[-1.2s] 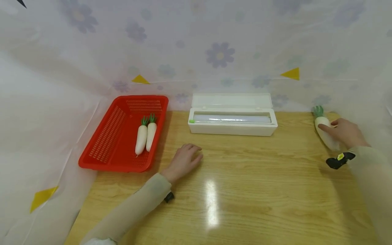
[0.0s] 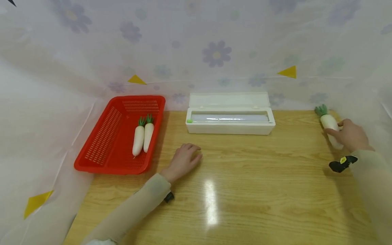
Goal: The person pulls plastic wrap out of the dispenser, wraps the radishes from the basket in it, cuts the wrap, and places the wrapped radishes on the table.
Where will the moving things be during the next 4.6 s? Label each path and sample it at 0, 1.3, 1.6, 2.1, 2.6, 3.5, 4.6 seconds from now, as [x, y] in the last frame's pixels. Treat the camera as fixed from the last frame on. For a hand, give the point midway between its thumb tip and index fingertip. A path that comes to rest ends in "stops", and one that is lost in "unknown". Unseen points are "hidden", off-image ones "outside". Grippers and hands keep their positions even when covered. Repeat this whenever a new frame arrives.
left hand: [203, 153] [203, 152] [201, 144] [198, 119] [196, 118] [199, 121] [201, 115]
right hand: [336, 128] [339, 124] [336, 118] [307, 111] [273, 118] [265, 123] [263, 120]

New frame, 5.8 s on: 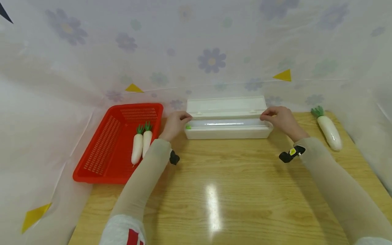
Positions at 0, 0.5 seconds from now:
right hand: [262, 117] [266, 110]

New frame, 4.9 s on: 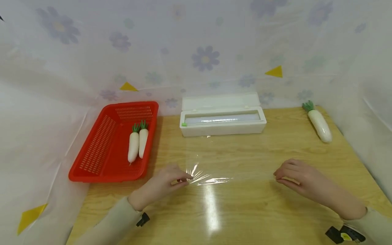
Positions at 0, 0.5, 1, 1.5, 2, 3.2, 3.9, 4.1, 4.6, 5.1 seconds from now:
left hand: [191, 184] [193, 188] [192, 191] [194, 184] [196, 185] [175, 146] [140, 121] [138, 121] [135, 130] [135, 134]
right hand: [279, 182] [268, 187] [266, 189] [266, 180] stops

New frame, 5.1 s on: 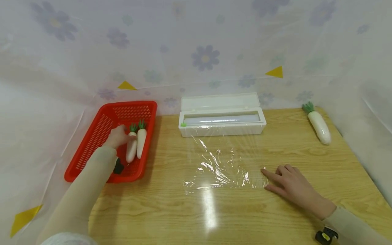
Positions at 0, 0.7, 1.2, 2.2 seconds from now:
white radish with green top: [132, 145] [125, 142] [123, 142] [125, 119]
left hand: [133, 134] [130, 142] [127, 143] [128, 118]

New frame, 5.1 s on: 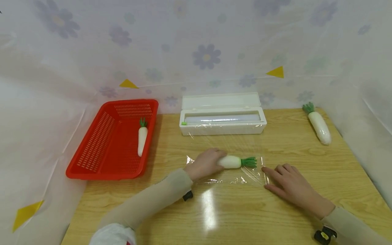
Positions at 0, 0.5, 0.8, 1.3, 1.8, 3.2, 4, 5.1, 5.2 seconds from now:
clear plastic wrap sheet: [225, 157] [225, 157] [225, 157] [225, 157] [225, 157] [226, 150] stops
left hand: [228, 161] [221, 159] [206, 174] [199, 184] [200, 183] [198, 170] [196, 155] [216, 163] [220, 164]
right hand: [266, 177] [265, 184] [267, 191] [269, 187] [267, 187] [268, 166] [263, 157] [245, 164] [240, 166]

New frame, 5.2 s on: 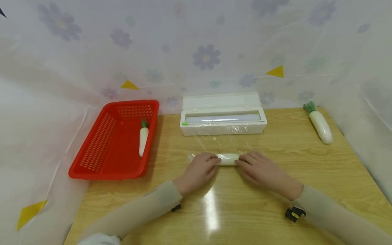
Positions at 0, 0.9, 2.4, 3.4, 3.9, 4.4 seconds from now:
white radish with green top: [227, 159] [225, 154] [223, 144] stops
clear plastic wrap sheet: [225, 148] [225, 145] [223, 139] stops
left hand: [220, 164] [221, 155] [218, 143] [217, 141] [207, 131] [190, 122]
right hand: [241, 166] [236, 155] [235, 145] [232, 142] [230, 137] [215, 128]

